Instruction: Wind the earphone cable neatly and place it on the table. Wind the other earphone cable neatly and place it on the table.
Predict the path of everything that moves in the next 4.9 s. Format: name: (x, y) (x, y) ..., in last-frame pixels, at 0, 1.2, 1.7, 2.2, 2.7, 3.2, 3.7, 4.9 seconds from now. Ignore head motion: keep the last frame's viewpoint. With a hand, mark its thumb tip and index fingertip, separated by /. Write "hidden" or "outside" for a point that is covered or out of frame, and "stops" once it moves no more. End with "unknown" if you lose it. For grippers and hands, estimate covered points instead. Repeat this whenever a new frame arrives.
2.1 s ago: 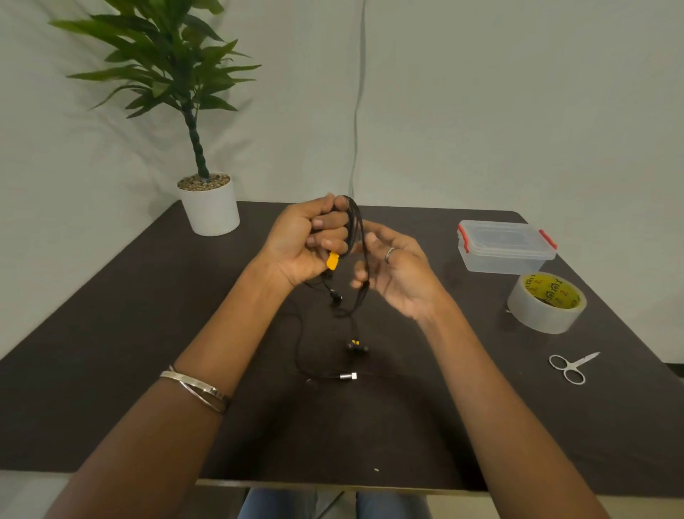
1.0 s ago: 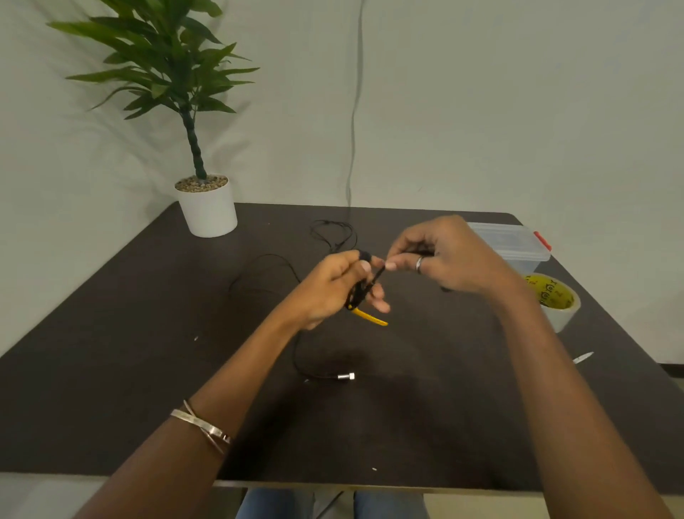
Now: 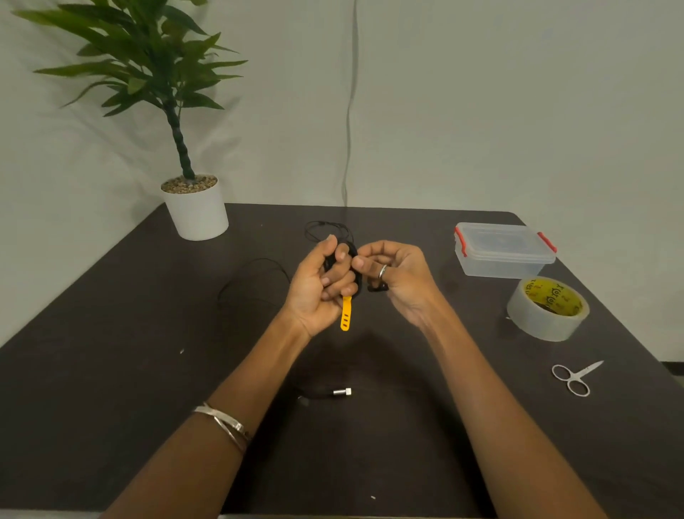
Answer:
black earphones with yellow strap: (356, 273) (363, 274) (357, 266) (358, 269) (361, 273) (357, 271) (375, 281) (390, 317)
black earphones with gold accents: (326, 230) (326, 230) (326, 230) (326, 230) (326, 230) (326, 230) (326, 230) (314, 278)
left hand: (336, 237)/(342, 258) (348, 254)/(354, 254) (344, 251)/(350, 250) (346, 254)/(349, 253) (347, 254)/(353, 257) (338, 253)/(343, 255) (357, 266)/(365, 270) (279, 268)/(285, 270)
right hand: (351, 262)/(356, 258) (374, 257)/(368, 253) (353, 278)/(355, 259) (361, 275)/(361, 248) (369, 258)/(364, 253) (383, 271)/(386, 252) (384, 290)/(379, 272) (338, 280)/(344, 289)

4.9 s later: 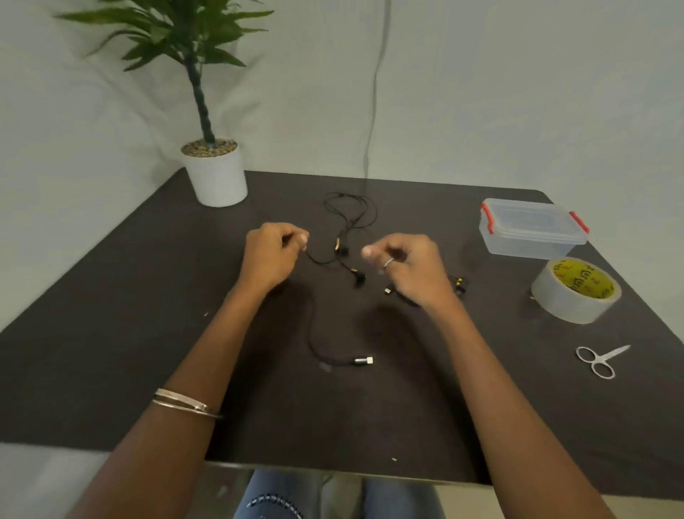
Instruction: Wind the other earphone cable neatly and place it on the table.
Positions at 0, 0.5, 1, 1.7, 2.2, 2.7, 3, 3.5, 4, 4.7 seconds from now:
black earphones with gold accents: (339, 246) (327, 249) (332, 250) (340, 217) (343, 217) (359, 203) (380, 208) (337, 214) (358, 207) (369, 221)
left hand: (301, 235)/(306, 238) (307, 253)/(307, 276) (285, 261)/(297, 276) (298, 166)/(315, 182) (315, 166)/(316, 179) (158, 42)/(183, 58) (152, 64)/(182, 73) (300, 128)/(316, 146) (249, 144)/(264, 158) (284, 173)/(295, 198)
right hand: (363, 249)/(368, 259) (319, 270)/(317, 271) (356, 234)/(362, 209) (336, 156)/(329, 146) (344, 155)/(354, 164) (399, 168)/(390, 185) (445, 179)/(425, 176) (325, 167)/(325, 126) (396, 217)/(401, 229) (423, 149)/(410, 170)

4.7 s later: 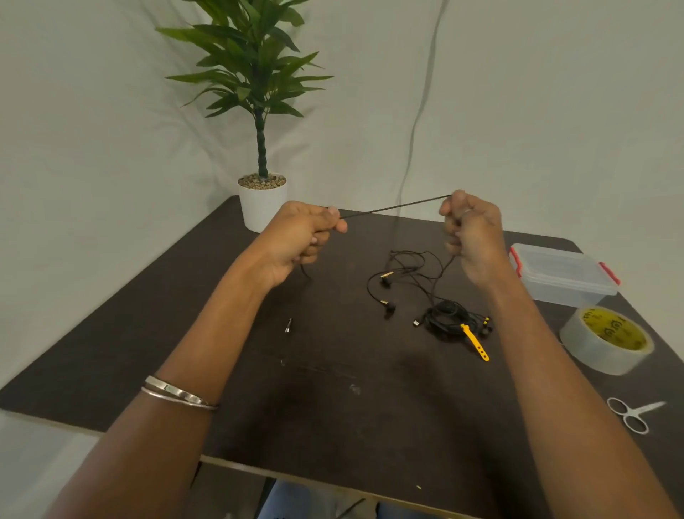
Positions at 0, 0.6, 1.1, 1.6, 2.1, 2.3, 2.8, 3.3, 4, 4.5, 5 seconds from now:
black earphones with gold accents: (406, 257) (392, 264) (375, 277) (370, 289) (357, 283) (373, 285) (359, 264) (370, 284) (335, 268) (316, 262) (371, 268)
left hand: (335, 210)/(343, 232) (361, 222)/(363, 244) (358, 240)/(367, 255) (372, 251)/(389, 243) (346, 267)/(337, 219) (374, 286)/(368, 235) (370, 259)/(384, 221) (372, 304)/(391, 258) (334, 265)/(324, 215) (315, 255)/(315, 228) (380, 282)/(400, 238)
right hand: (458, 196)/(446, 215) (391, 217)/(387, 230) (371, 264)/(357, 242) (372, 267)/(368, 283) (373, 296)/(366, 302) (389, 264)/(383, 269) (379, 269)/(367, 274) (386, 225)/(383, 223) (373, 282)/(370, 291) (379, 286)/(374, 294) (384, 263)/(373, 269)

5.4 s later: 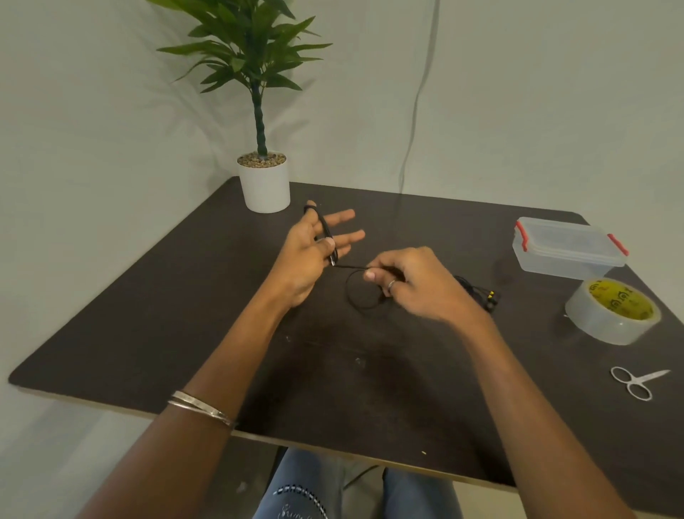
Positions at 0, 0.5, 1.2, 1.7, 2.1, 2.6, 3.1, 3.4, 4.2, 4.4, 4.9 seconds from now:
black earphones with gold accents: (328, 240) (318, 227) (353, 238) (305, 222) (327, 250) (348, 258) (368, 256) (340, 232) (332, 258) (333, 266) (344, 274)
left hand: (330, 242)/(323, 202) (313, 240)/(300, 185) (361, 241)/(372, 201) (302, 218)/(304, 188) (327, 252)/(326, 205) (346, 265)/(356, 220) (380, 265)/(407, 249) (326, 211)/(355, 207) (336, 242)/(341, 232) (336, 244)/(344, 238) (350, 256)/(360, 254)
right hand: (368, 271)/(366, 279) (384, 270)/(379, 258) (375, 257)/(365, 262) (358, 279)/(359, 284) (384, 258)/(383, 263) (397, 236)/(395, 235) (392, 223)/(386, 231) (361, 276)/(353, 283) (356, 283)/(349, 274) (359, 279)/(348, 270) (356, 286)/(357, 281)

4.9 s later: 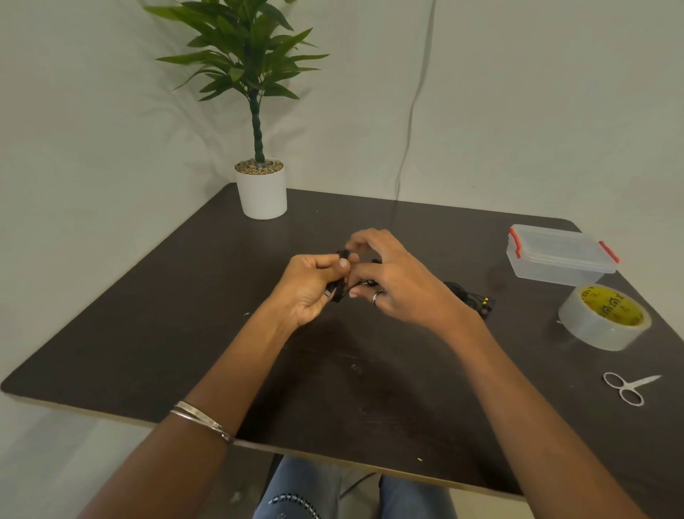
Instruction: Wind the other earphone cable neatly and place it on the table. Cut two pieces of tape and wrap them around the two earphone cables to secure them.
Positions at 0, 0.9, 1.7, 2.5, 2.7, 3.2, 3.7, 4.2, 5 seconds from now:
black earphones with gold accents: (341, 280) (361, 295) (363, 300) (370, 282) (371, 286) (359, 312) (361, 309) (362, 319) (362, 319)
left hand: (347, 262)/(357, 261) (359, 274)/(369, 273) (356, 281)/(357, 284) (356, 267)/(364, 276) (360, 274)/(367, 279) (358, 300)/(360, 303) (347, 282)/(352, 282) (353, 297)/(355, 288) (366, 246)/(371, 250)
right hand: (353, 292)/(354, 287) (359, 293)/(357, 286) (369, 293)/(371, 236) (374, 286)/(360, 255) (369, 270)/(366, 266) (361, 285)/(362, 281) (367, 282)/(364, 280) (366, 282)/(361, 280) (458, 237)/(437, 248)

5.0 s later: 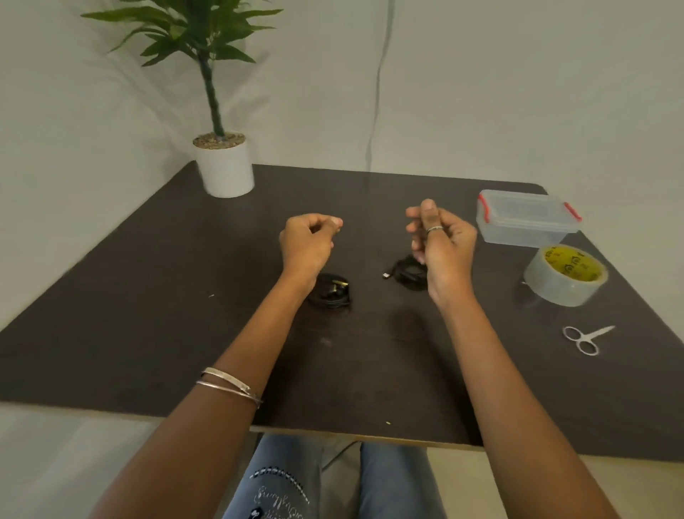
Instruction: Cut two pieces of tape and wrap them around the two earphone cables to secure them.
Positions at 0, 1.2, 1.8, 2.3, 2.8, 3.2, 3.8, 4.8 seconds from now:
clear tape roll with yellow core: (565, 274) (431, 196) (392, 208) (388, 210) (386, 211) (392, 211) stops
left hand: (335, 217)/(341, 222) (414, 206)/(403, 195) (374, 215)/(373, 214) (360, 217)/(360, 223) (366, 225)/(361, 223) (354, 227)/(367, 225) (362, 218)/(363, 218) (360, 217)/(363, 212)
right hand: (427, 203)/(406, 216) (409, 219)/(412, 200) (382, 234)/(380, 201) (378, 229)/(383, 214) (380, 230)/(383, 214) (388, 228)/(390, 216) (386, 226)/(387, 213) (395, 206)/(391, 204)

